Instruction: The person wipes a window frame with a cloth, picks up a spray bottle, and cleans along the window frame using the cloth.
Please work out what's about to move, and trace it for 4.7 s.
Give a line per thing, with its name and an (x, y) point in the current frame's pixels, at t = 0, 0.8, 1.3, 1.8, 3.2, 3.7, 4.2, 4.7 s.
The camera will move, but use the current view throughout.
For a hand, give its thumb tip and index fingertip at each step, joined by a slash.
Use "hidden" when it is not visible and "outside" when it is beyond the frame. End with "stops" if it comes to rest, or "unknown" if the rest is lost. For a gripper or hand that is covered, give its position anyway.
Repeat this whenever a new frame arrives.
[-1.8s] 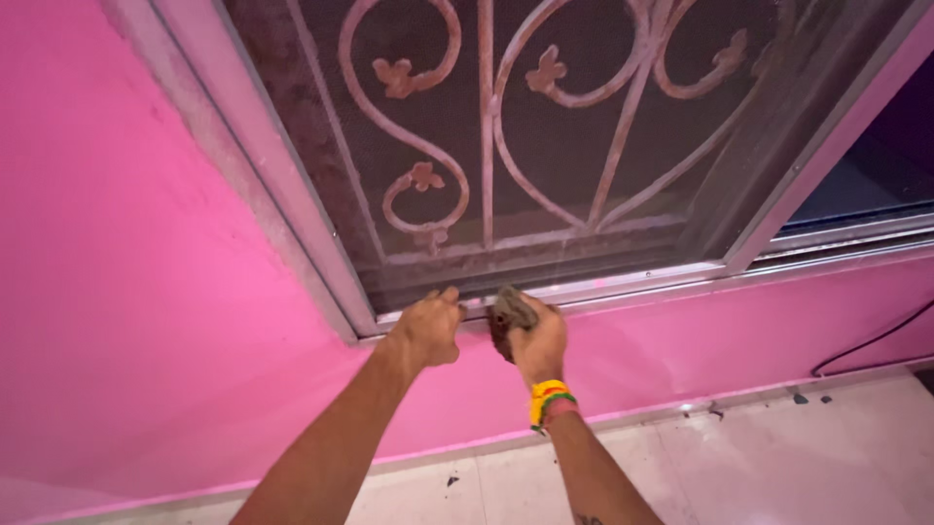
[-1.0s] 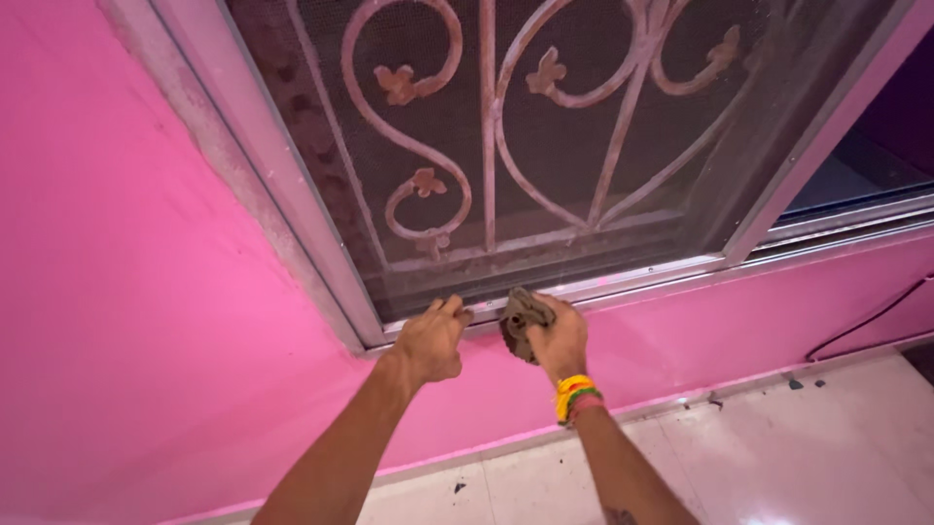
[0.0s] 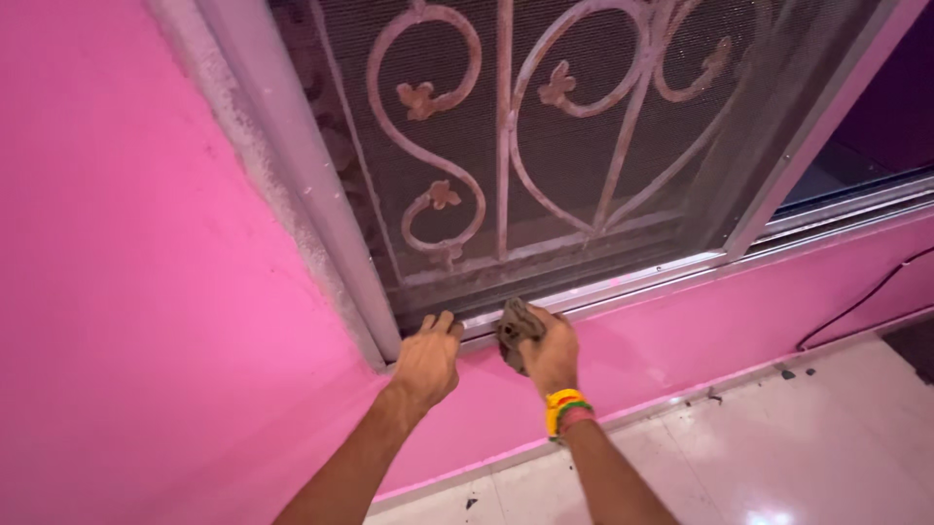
brown cleaning cloth: (515, 332) (491, 347) (481, 344) (465, 353) (465, 356) (515, 339) (561, 326) (564, 328)
left hand: (444, 359)/(457, 334) (437, 366)/(438, 356) (433, 384)/(436, 356) (414, 399)/(420, 384) (447, 357)/(447, 336) (493, 353)/(492, 317) (508, 345)/(523, 315) (509, 350)/(530, 315)
right hand: (525, 335)/(524, 306) (509, 348)/(503, 315) (495, 350)/(490, 317) (481, 356)/(476, 325) (468, 360)/(459, 332) (521, 346)/(513, 315) (578, 324)/(571, 296) (579, 323)/(571, 297)

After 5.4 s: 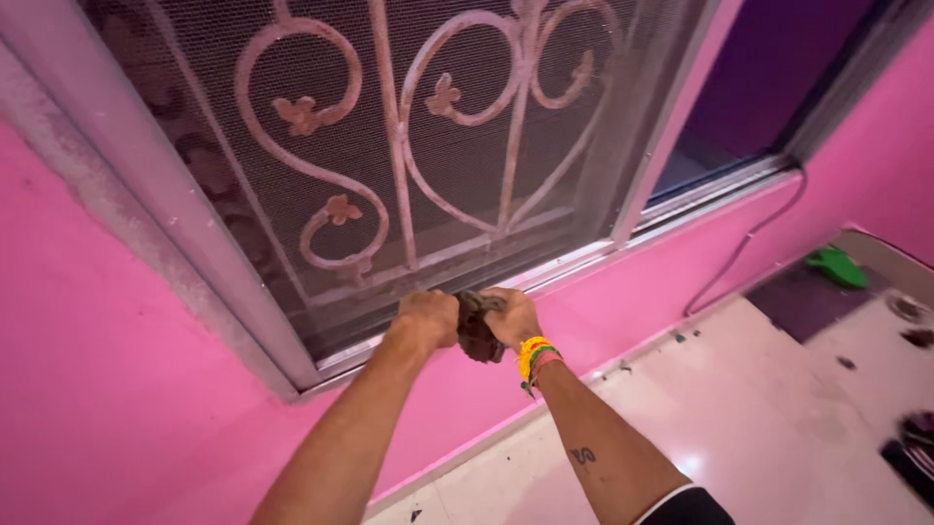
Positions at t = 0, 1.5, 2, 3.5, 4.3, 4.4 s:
brown cleaning cloth: (477, 325) outside outside outside outside outside
left hand: (446, 329)/(446, 320) outside outside outside outside outside
right hand: (489, 312)/(477, 294) outside outside outside outside outside

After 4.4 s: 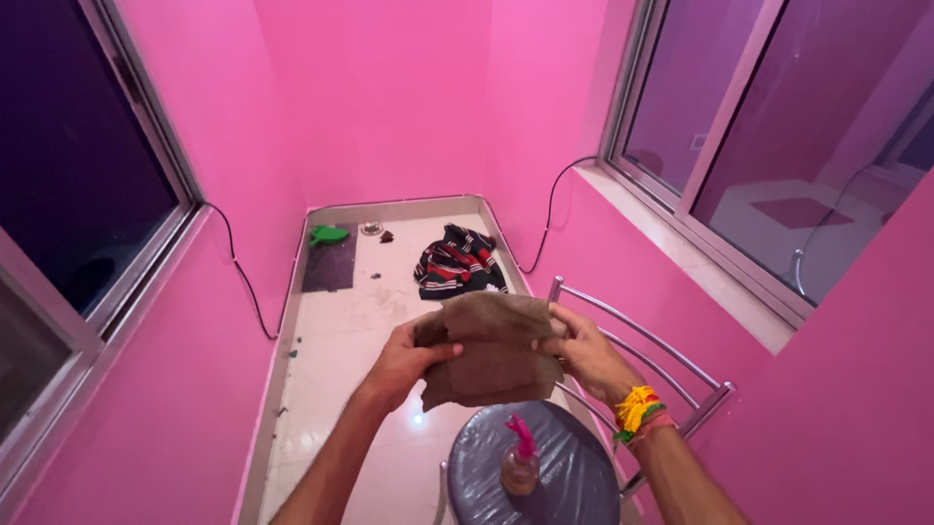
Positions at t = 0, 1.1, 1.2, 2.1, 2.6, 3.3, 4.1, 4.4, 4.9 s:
brown cleaning cloth: (489, 350) (488, 371) (489, 376) (498, 385) (490, 406) (500, 447) (475, 408) (422, 364) (204, 333)
clear spray bottle with pink nozzle: (520, 461) (520, 461) (520, 461) (520, 461) (520, 461) (473, 468) (452, 428) (405, 396) (162, 426)
left hand: (460, 353)/(462, 332) (421, 327)/(459, 336) (459, 346)/(467, 345) (490, 367)/(499, 374) (476, 386)/(486, 401) (483, 478)/(462, 434) (464, 437)/(442, 405) (415, 397)/(394, 361) (179, 386)/(168, 349)
right hand: (538, 350)/(526, 314) (535, 349)/(527, 346) (527, 364)/(521, 341) (498, 390)/(497, 357) (504, 422)/(481, 383) (501, 448)/(490, 436) (479, 401)/(465, 396) (417, 356)/(409, 359) (186, 321)/(173, 327)

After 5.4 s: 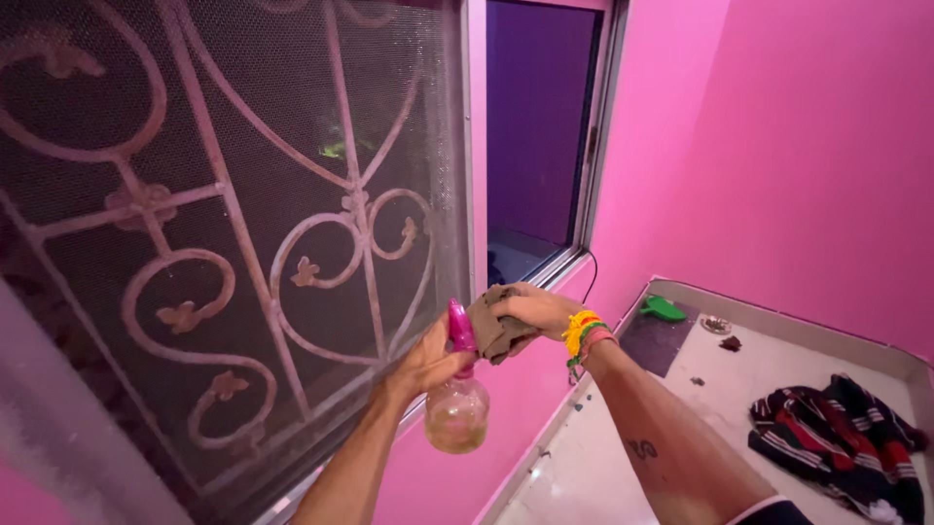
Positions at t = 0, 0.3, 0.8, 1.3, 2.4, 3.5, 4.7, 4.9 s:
brown cleaning cloth: (496, 322) (492, 319) (488, 324) (469, 349) (448, 339) (444, 330) (467, 322) (464, 325)
clear spray bottle with pink nozzle: (457, 391) (454, 363) (478, 365) (484, 387) (478, 375) (471, 367) (492, 362) (486, 367)
left hand: (469, 358)/(467, 331) (465, 342)/(462, 312) (476, 365)/(468, 327) (466, 379)/(456, 353) (462, 372)/(437, 356) (460, 363)/(436, 342) (482, 357)/(450, 334) (474, 346)/(441, 327)
right hand: (490, 311)/(477, 317) (487, 303)/(474, 303) (487, 307)/(474, 309) (465, 334)/(453, 341) (449, 322)/(439, 338) (444, 314)/(433, 325) (467, 313)/(454, 312) (464, 319)/(453, 313)

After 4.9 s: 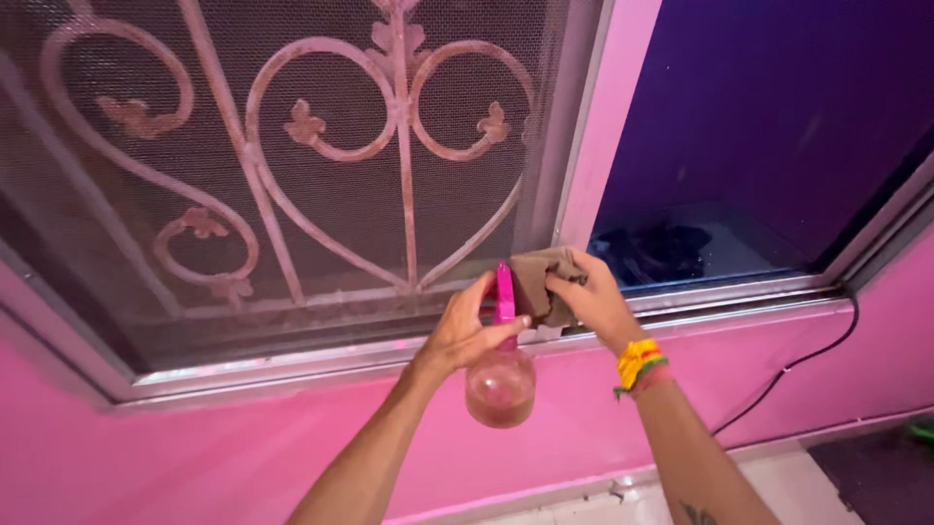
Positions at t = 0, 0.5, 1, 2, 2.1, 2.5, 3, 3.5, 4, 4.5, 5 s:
brown cleaning cloth: (544, 286) (571, 300) (654, 302) (746, 284) (745, 283) (750, 250) (900, 17) outside outside outside outside
clear spray bottle with pink nozzle: (501, 365) (498, 376) (573, 459) (620, 446) (630, 442) (600, 406) (624, 164) (743, 60) (704, 69) (648, 186) (573, 312)
left hand: (527, 323)/(508, 272) (533, 302)/(529, 291) (653, 347)/(628, 338) (755, 316)/(686, 313) (751, 313)/(691, 308) (765, 259)/(694, 255) outside unknown
right hand: (548, 279)/(539, 263) (580, 293)/(575, 270) (660, 300)/(657, 266) (764, 273)/(746, 231) (763, 273)/(744, 232) (770, 239)/(753, 201) outside outside outside outside outside

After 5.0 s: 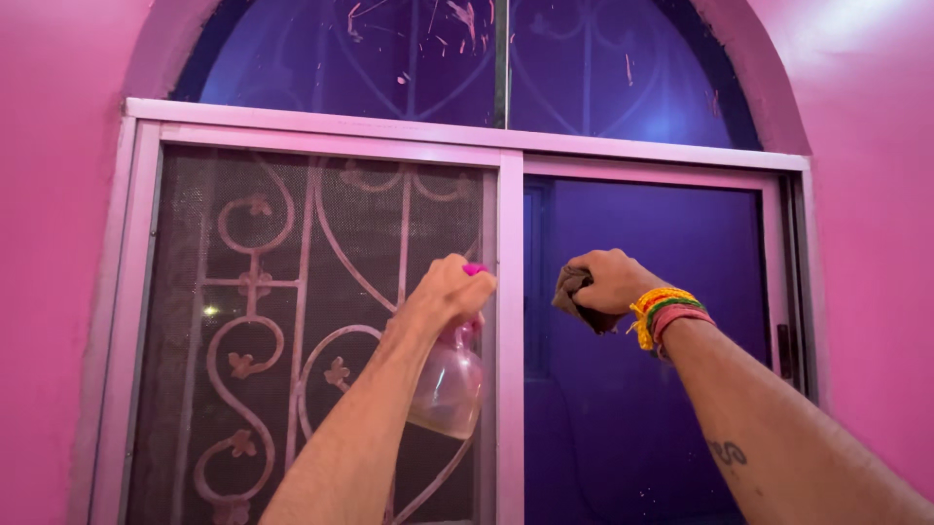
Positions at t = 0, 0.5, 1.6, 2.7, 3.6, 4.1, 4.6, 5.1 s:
brown cleaning cloth: (579, 298) (579, 345) (589, 496) outside (542, 457) (508, 381) (515, 470) (505, 445)
clear spray bottle with pink nozzle: (450, 370) (455, 430) outside (580, 515) (484, 516) (447, 487) (453, 485) outside
left hand: (482, 280)/(477, 302) (480, 338)/(477, 364) (543, 487)/(535, 493) (604, 485)/(578, 457) (499, 437)/(494, 439) (469, 415)/(467, 404) (472, 417)/(473, 403) (474, 506)/(476, 506)
right hand: (581, 292)/(569, 274) (580, 341)/(563, 325) (586, 487)/(576, 469) outside/(605, 497) (542, 468)/(531, 440) (523, 399)/(505, 366) (521, 478)/(512, 453) (509, 458)/(501, 434)

